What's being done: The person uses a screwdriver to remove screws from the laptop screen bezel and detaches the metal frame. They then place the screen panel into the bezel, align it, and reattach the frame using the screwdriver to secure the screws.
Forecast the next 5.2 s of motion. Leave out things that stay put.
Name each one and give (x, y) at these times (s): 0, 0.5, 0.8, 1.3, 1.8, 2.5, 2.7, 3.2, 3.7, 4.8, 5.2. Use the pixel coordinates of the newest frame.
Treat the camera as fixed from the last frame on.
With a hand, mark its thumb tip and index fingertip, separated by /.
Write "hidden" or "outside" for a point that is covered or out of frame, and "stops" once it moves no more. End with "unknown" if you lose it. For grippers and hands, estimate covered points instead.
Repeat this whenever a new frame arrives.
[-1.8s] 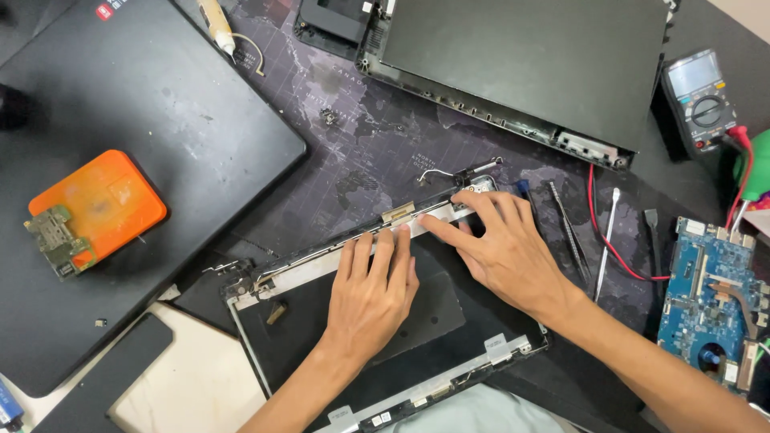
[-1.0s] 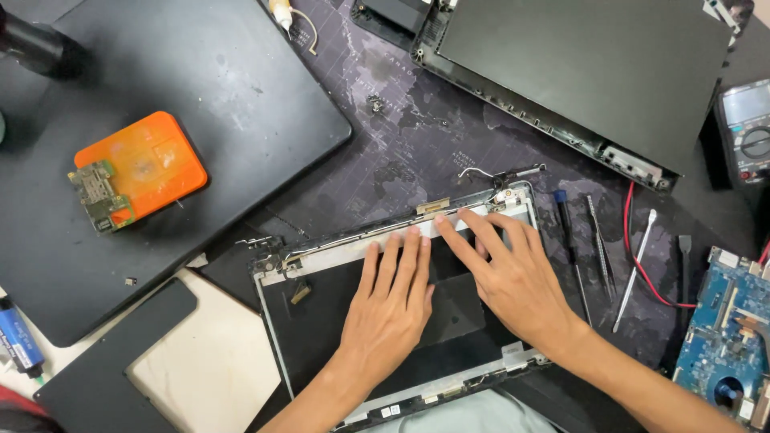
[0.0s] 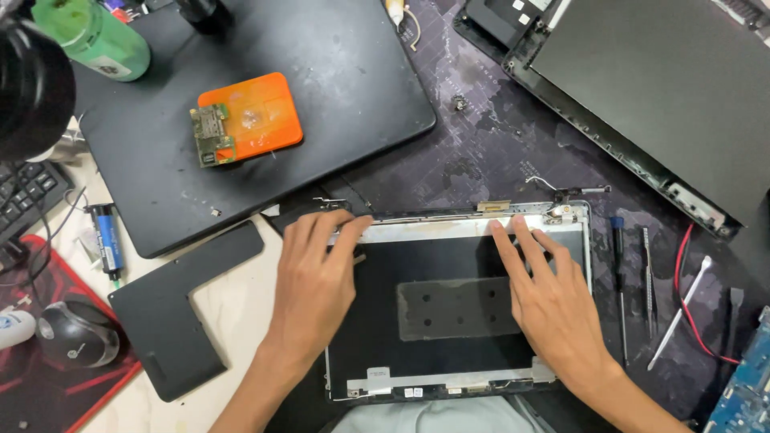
left hand: (350, 252)/(365, 218) (345, 251)/(345, 226) (342, 249)/(346, 224) (342, 228)/(335, 222) (343, 225)/(329, 223) (342, 220)/(313, 204) (342, 223)/(317, 205) (344, 223)/(322, 206) (344, 219)/(335, 198) (345, 219)/(335, 199) (351, 225)/(332, 200)
right hand: (521, 277)/(498, 223) (450, 273)/(439, 223) (407, 272)/(374, 226) (398, 267)/(367, 227) (382, 253)/(366, 223) (357, 208)/(365, 191) (353, 208)/(363, 193) (353, 205)/(356, 192) (362, 197)/(365, 193) (366, 224)/(357, 207) (366, 223)/(360, 209)

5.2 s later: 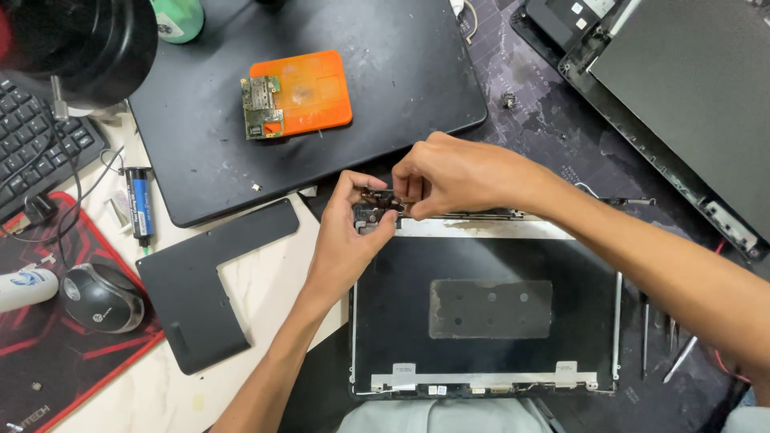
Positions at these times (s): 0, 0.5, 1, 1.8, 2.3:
black laptop lid with metal frame and hinges: (487, 303) (488, 303) (492, 309) (511, 297) (522, 300)
left hand: (396, 216)/(381, 189) (397, 216)/(382, 189) (402, 216)/(387, 188) (427, 190)/(415, 145) (438, 207)/(426, 157)
right hand: (415, 214)/(408, 201) (423, 212)/(421, 197) (443, 222)/(448, 213) (617, 240)/(616, 221) (754, 197)/(704, 174)

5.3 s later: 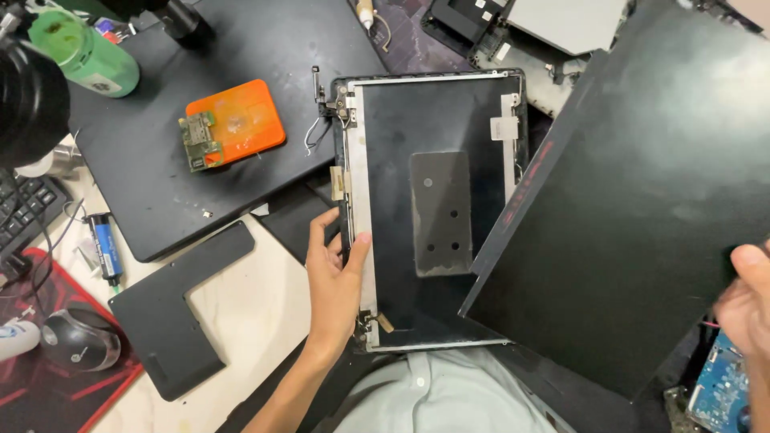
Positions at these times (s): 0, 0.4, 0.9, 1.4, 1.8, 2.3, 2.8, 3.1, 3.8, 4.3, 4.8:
black laptop lid with metal frame and hinges: (433, 214) (416, 214) (419, 211) (422, 208) (427, 208) stops
black LCD screen panel: hidden (550, 236) (511, 234) (503, 224) (474, 218) (468, 197) (484, 192) (475, 194) (448, 204) stops
left hand: (365, 237)/(348, 213) (328, 220)/(312, 196) (353, 204)/(345, 194) (353, 193)/(326, 181) (354, 192)/(352, 182) (347, 190)/(356, 182) (348, 194)/(355, 184) (348, 192)/(356, 182) (350, 191)/(336, 180) (348, 191)/(328, 179) (345, 189)/(327, 180)

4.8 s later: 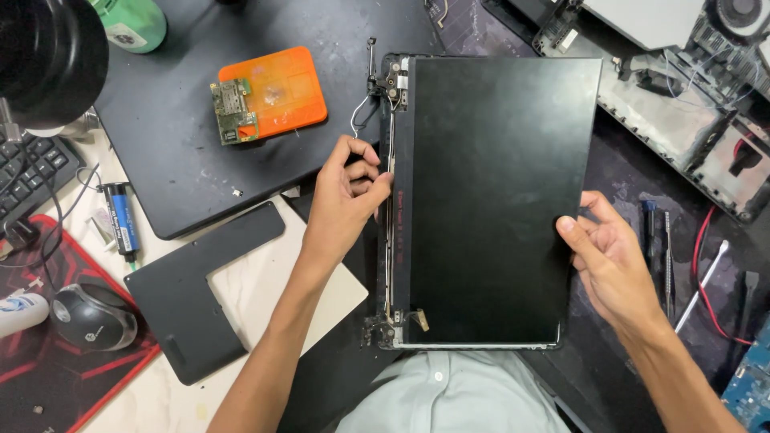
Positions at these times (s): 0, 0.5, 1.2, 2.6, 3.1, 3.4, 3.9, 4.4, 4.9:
black laptop lid with metal frame and hinges: (479, 204) (480, 204) (477, 212) (481, 240) (478, 281) (477, 289) (473, 292) (475, 288) (476, 283)
black LCD screen panel: (496, 200) (492, 204) (484, 211) (494, 236) (492, 277) (488, 284) (483, 289) stops
left hand: (391, 176)/(373, 165) (398, 179)/(376, 167) (403, 179)/(377, 176) (421, 213)/(399, 216) (430, 248)/(423, 231) (478, 229)/(464, 213) (553, 211)/(555, 159) (551, 206)/(556, 155) (547, 205)/(549, 152)
right hand: (563, 223)/(562, 203) (558, 223)/(555, 205) (595, 218)/(611, 189) (571, 269)/(589, 226) (573, 310)/(613, 247) (570, 310)/(596, 248) (576, 296)/(597, 258) (606, 229)/(614, 187) (612, 202)/(588, 149)

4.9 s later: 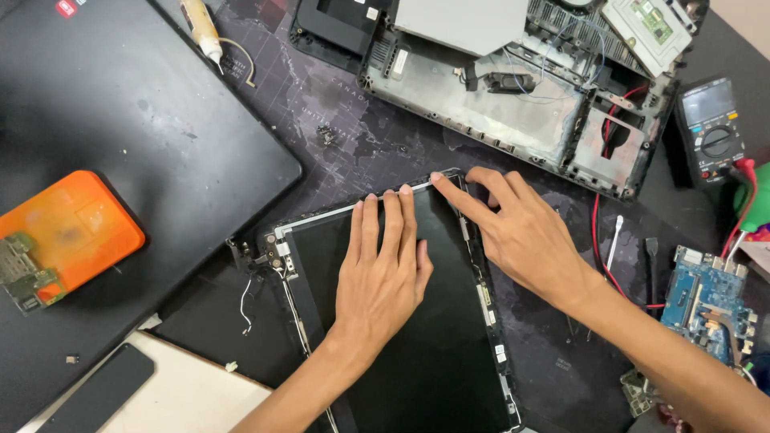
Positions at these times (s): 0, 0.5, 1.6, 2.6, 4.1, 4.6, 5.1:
right hand: (482, 218)/(438, 176) (467, 218)/(438, 174) (459, 198)/(450, 172) (465, 180)/(456, 164) (444, 169)/(450, 161) (444, 172)/(454, 163) (468, 177)/(459, 166)

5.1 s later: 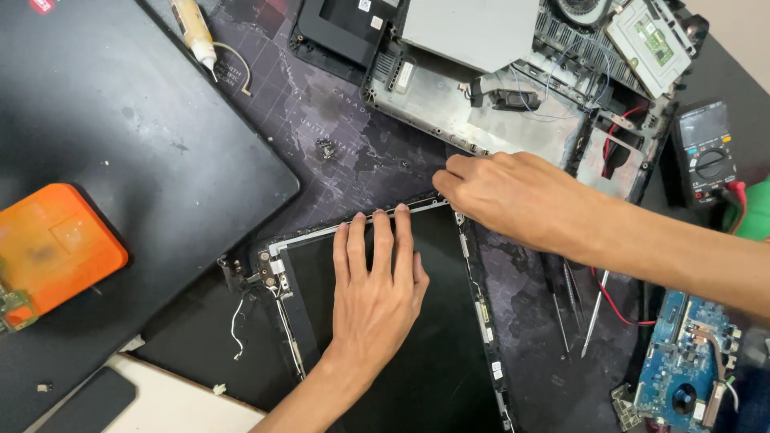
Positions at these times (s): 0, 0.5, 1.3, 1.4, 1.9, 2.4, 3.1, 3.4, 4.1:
black laptop lid with metal frame and hinges: (385, 337) (385, 337) (385, 337) (385, 337) (385, 337) (400, 374) outside outside outside
black LCD screen panel: (389, 337) (389, 337) (389, 337) (389, 337) (389, 337) (404, 375) outside outside hidden
left hand: (414, 256)/(399, 208) (413, 256)/(399, 210) (413, 255)/(400, 208) (412, 256)/(400, 209) (415, 257)/(403, 209) (438, 276)/(425, 238) (487, 365)/(485, 361) (487, 382)/(487, 381) outside/(449, 424)
right hand: (470, 200)/(461, 188) (451, 195)/(453, 184) (448, 193)/(455, 183) (454, 194)/(459, 183) (465, 199)/(460, 185) (490, 226)/(479, 212) (574, 369)/(556, 335) (592, 388)/(573, 355) outside/(615, 427)

